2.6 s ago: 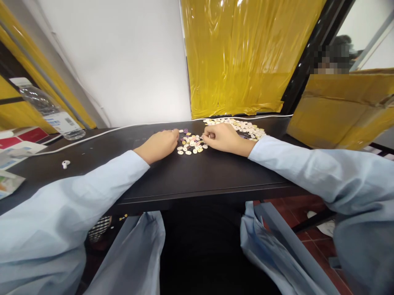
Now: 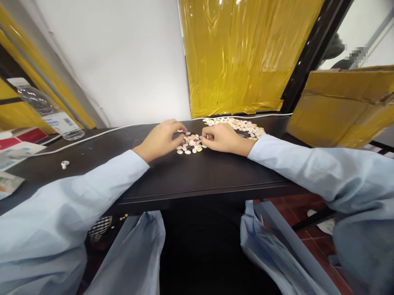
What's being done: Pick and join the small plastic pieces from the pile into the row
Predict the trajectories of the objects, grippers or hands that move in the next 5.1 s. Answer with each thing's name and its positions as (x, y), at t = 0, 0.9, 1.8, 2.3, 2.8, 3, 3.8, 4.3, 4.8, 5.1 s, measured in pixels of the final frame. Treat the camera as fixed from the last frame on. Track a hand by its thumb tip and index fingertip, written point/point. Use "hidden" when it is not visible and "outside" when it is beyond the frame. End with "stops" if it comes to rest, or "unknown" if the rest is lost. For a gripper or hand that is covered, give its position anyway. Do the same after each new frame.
left hand: (183, 136)/(188, 132) (174, 138)/(181, 135) (169, 140)/(179, 139) (166, 140)/(177, 137) (192, 136)/(205, 123) (195, 139)/(209, 128) (196, 142)/(202, 140) (194, 140)/(198, 141) (186, 136)/(192, 134) (186, 137)/(191, 134)
right hand: (203, 139)/(204, 141) (204, 139)/(206, 142) (204, 139)/(207, 142) (204, 139)/(207, 142) (199, 139)/(197, 136) (199, 140)/(199, 141) (206, 138)/(206, 139) (206, 136)/(208, 138) (207, 134)/(206, 135) (207, 135)/(204, 135)

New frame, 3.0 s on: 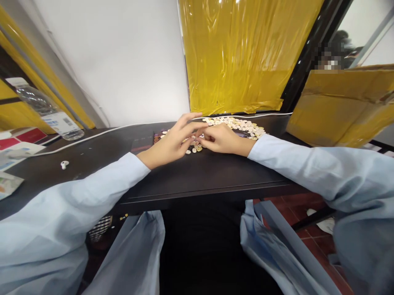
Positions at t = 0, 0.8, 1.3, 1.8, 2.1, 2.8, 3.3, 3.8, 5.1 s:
left hand: (195, 139)/(209, 127) (196, 142)/(202, 139) (194, 140)/(198, 141) (185, 135)/(191, 134) (186, 137)/(191, 134) (184, 139)/(187, 140) (178, 140)/(184, 142) (177, 139)/(184, 138) (173, 122)/(176, 117)
right hand: (199, 140)/(199, 140) (205, 137)/(206, 138) (206, 135)/(208, 137) (207, 133)/(206, 135) (207, 134)/(204, 134) stops

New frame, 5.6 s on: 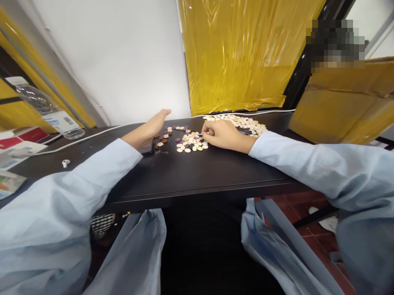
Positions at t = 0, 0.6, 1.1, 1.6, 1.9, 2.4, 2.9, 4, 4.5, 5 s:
pale pink button: (160, 144) (160, 144) (160, 144) (167, 141) (169, 142) (181, 141) (196, 141) hidden hidden hidden
left hand: (167, 113)/(168, 113) (171, 134)/(176, 127) (158, 148)/(170, 138) (166, 145)/(169, 138) (163, 145)/(168, 143) (187, 137)/(192, 136) (197, 142)/(196, 141) (174, 139)/(170, 138) (176, 139)/(173, 140) (177, 134)/(176, 138)
right hand: (206, 134)/(204, 135) (206, 135)/(204, 135) (207, 135)/(204, 136) (207, 135)/(204, 136) (207, 135)/(204, 136) (202, 136)/(200, 136) (200, 141)/(205, 144) (206, 135)/(207, 139) stops

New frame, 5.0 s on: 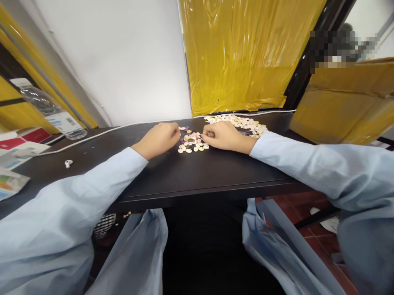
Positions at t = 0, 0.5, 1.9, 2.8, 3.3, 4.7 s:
left hand: (178, 134)/(177, 138) (198, 141)/(197, 140) (180, 137)/(170, 139) (177, 147)/(171, 149) (165, 153)/(173, 152) (165, 142)/(170, 144)
right hand: (206, 136)/(208, 139) (199, 142)/(203, 142) (206, 135)/(208, 138) stops

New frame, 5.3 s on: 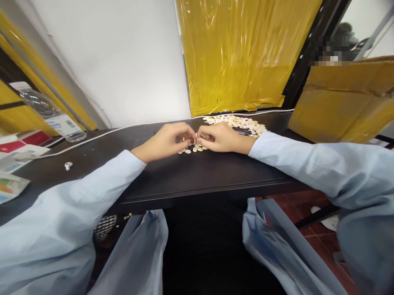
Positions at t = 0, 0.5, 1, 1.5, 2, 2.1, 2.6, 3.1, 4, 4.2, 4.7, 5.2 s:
reddish-brown button: hidden hidden hidden hidden hidden hidden (187, 134) (197, 138) (190, 143) stops
left hand: (192, 142)/(195, 140) (198, 143)/(196, 140) (190, 140)/(191, 138) (177, 140)/(181, 136) (171, 139)/(169, 139) (170, 139)/(169, 139) (186, 135)/(189, 135) (197, 143)/(196, 141) (191, 139)/(193, 134) (189, 139)/(192, 132) (186, 139)/(190, 141) (183, 139)/(192, 136)
right hand: (200, 139)/(201, 140) (200, 143)/(202, 143) (204, 138)/(203, 138) (206, 136)/(209, 137) (206, 136)/(208, 137) (206, 136)/(208, 137) (201, 138)/(202, 139) (200, 142)/(203, 145) (206, 136)/(212, 142) stops

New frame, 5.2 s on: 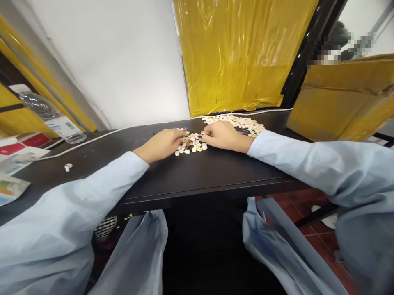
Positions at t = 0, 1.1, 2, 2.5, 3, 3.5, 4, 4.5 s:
small purple button: hidden (173, 141) (195, 140) (187, 137) hidden hidden hidden hidden
left hand: (182, 140)/(191, 137) (166, 139)/(174, 139) (193, 141)/(195, 140) (185, 139)/(190, 136) (171, 141)/(178, 140) (175, 141)/(179, 141) (174, 141)/(176, 142) (172, 138)/(171, 140)
right hand: (206, 137)/(211, 141) (206, 137)/(210, 141) (199, 141)/(203, 143) (206, 135)/(207, 137) (206, 134)/(211, 139) (206, 136)/(211, 140) (206, 137)/(211, 142) (205, 138)/(209, 143)

